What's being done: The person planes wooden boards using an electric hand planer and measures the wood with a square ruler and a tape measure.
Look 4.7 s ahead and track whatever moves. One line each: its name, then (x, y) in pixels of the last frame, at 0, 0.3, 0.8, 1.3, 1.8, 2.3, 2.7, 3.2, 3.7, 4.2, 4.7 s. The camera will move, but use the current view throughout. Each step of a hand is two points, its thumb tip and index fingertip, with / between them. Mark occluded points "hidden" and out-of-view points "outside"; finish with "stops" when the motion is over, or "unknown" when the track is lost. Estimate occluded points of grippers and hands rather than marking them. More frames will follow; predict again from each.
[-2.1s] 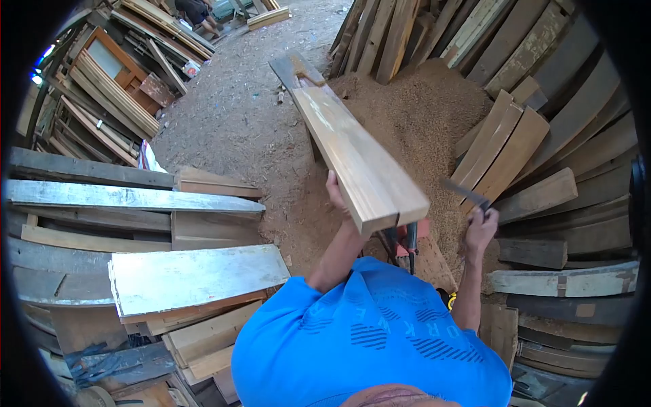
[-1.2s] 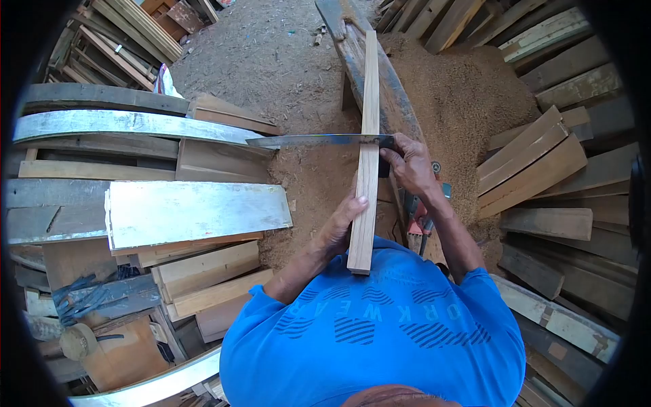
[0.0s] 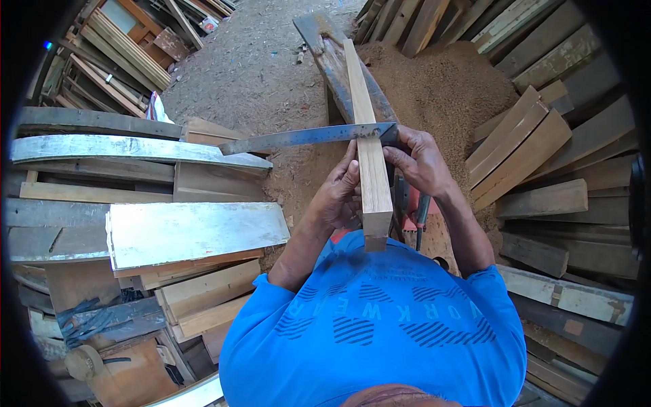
light wooden board: (367, 137) (366, 137) (323, 143) (334, 165) (332, 147) (334, 150) (324, 158) (317, 168) (318, 167) (347, 134) (360, 119)
metal square ruler with black handle: (323, 134) (324, 135) (298, 144) (334, 85) (328, 84) (329, 85) (346, 64) (394, 106) (469, 177) (442, 228) (450, 210)
left hand: (354, 159)/(358, 138) (352, 164)/(358, 142) (298, 193)/(322, 190) (307, 254)/(316, 237) (315, 203)/(325, 197) (317, 209)/(325, 200) (303, 208)/(319, 203) (297, 204)/(301, 192) (296, 194)/(305, 181) (351, 154)/(344, 137) (376, 138)/(355, 124)
right hand: (382, 152)/(377, 144) (383, 153)/(378, 144) (339, 152)/(339, 148) (365, 93)/(367, 91) (358, 91)/(358, 88) (358, 91)/(358, 87) (371, 85)/(370, 84) (401, 118)/(403, 121) (453, 191)/(455, 187) (431, 264)/(435, 257) (415, 199)/(422, 190)

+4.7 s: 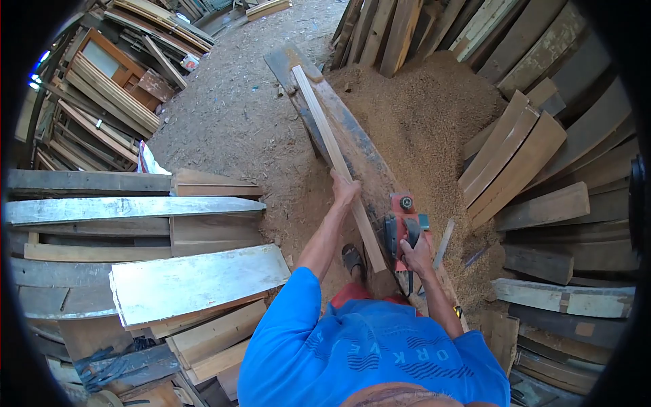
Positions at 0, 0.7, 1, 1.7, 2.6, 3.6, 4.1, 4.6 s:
light wooden board: (339, 165) (339, 150) (339, 150) (339, 150) (339, 150) (339, 150) (339, 150) (320, 116)
red electric hand planer: (406, 230) (416, 228) (385, 246) (349, 206) (298, 120) (266, 56) (267, 51) (250, 40)
left hand: (357, 182)/(335, 169) (365, 211)/(345, 201) (369, 282)/(363, 271) (388, 297)/(396, 287) (357, 244)/(358, 238) (320, 134)/(312, 130) (321, 136)/(311, 135) (321, 136)/(311, 135)
right hand: (403, 243)/(410, 232) (419, 237)/(417, 243) (391, 256)/(392, 260) (358, 211)/(365, 217) (318, 125)/(329, 140) (289, 63)/(293, 72) (280, 47)/(285, 55) (308, 52)/(308, 63)

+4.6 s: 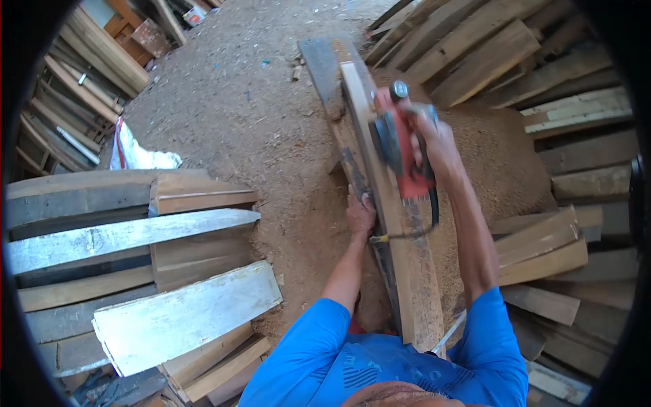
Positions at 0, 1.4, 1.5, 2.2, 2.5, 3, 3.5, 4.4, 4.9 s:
light wooden board: (382, 188) outside outside outside outside outside outside outside (346, 366)
metal square ruler with black handle: (451, 332) (451, 332) (451, 332) (451, 332) (456, 354) (516, 312) (340, 361) (340, 360) (368, 213)
red electric hand planer: (404, 140) (428, 329) (429, 329) (420, 326) stops
left hand: (365, 195)/(349, 186) (361, 406)/(392, 378) (360, 401)/(395, 383) (371, 396)/(433, 374) (369, 395)/(428, 376) outside/(423, 389) outside/(381, 395) outside/(383, 393) outside/(326, 400)
right hand: (420, 113)/(406, 122) (432, 331)/(426, 336) (433, 331)/(426, 336) (426, 369)/(433, 362) (430, 365)/(436, 359) (509, 353)/(511, 345) (396, 395)/(396, 390) (391, 393)/(390, 387) (412, 263)/(415, 255)

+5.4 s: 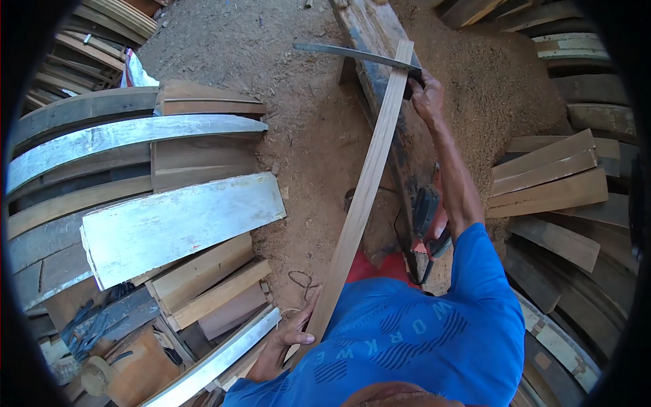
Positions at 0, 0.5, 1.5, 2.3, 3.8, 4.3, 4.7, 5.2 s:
light wooden board: (363, 203) (362, 197) (371, 187) (365, 179) (425, 189) (421, 203) stops
metal square ruler with black handle: (368, 57) (366, 56) (369, 66) (462, 146) (517, 190) (469, 242) (459, 243) (370, 214)
left hand: (310, 341)/(321, 292) (327, 290)/(334, 251) (347, 265)/(350, 236) (319, 272)/(343, 249) (429, 200)/(457, 199) (401, 186)/(414, 179) (407, 239)/(412, 226) (389, 249)/(412, 234)
right hand: (410, 79)/(410, 73) (409, 78)/(408, 71) (412, 88)/(412, 82) (468, 127)/(463, 129) (461, 223)/(468, 226) (455, 253)/(446, 247) (449, 246)/(435, 239) (431, 243)/(416, 242)

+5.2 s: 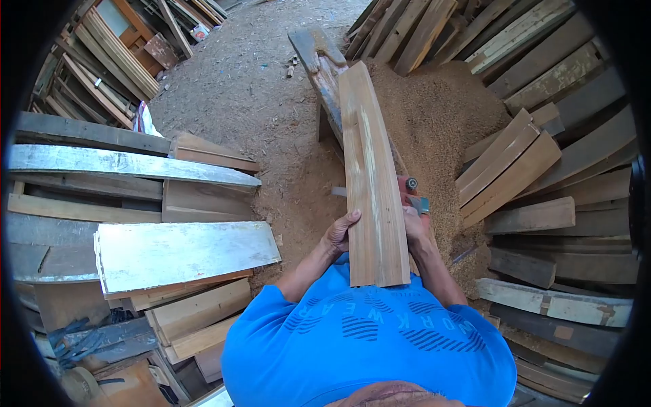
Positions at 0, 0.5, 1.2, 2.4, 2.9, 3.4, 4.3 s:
light wooden board: (373, 175) (382, 149) (432, 110) (381, 127) stops
metal square ruler with black handle: (340, 191) (338, 175) (335, 152) (418, 127) (433, 146) (430, 142) (397, 97)
left hand: (357, 212)/(376, 210) (368, 173)/(395, 169) (328, 166)/(321, 160) (365, 146)/(363, 145) (371, 168)/(372, 164) (369, 164)/(369, 159) (348, 111)/(349, 110)
right hand: (388, 205)/(378, 210) (460, 220)/(442, 194) (483, 157)/(490, 144) (376, 213)/(409, 166) (375, 211)/(406, 163) (373, 211)/(405, 163) (371, 215)/(404, 166)

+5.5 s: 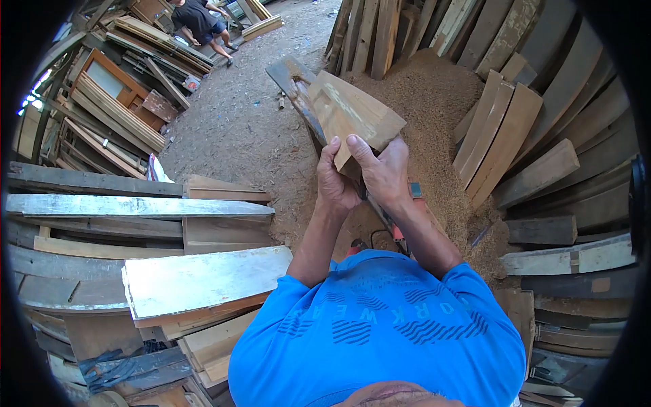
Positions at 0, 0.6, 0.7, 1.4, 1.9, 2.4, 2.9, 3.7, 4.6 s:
light wooden board: (348, 114) (333, 155) (335, 161) (340, 150) (355, 122) (403, 80) (344, 26) (320, 172) (353, 175)
metal square ruler with black handle: hidden (383, 194) (383, 193) (387, 182) (435, 102) (405, 22) (441, 121) (454, 215) (433, 242)
left hand: (334, 139)/(359, 130) (319, 208)/(341, 196) (322, 220)/(340, 206) (337, 214)/(366, 197) (372, 171)/(410, 148) (395, 172)/(399, 138) (349, 146)/(345, 127) (316, 176)/(311, 174) (340, 168)/(344, 178)
right hand: (348, 138)/(356, 125) (373, 198)/(356, 209) (374, 206)/(357, 217) (376, 161)/(364, 164) (401, 156)/(394, 146) (385, 104)/(393, 91) (350, 45)/(355, 28) (451, 230)/(458, 228) (465, 278)/(479, 269)

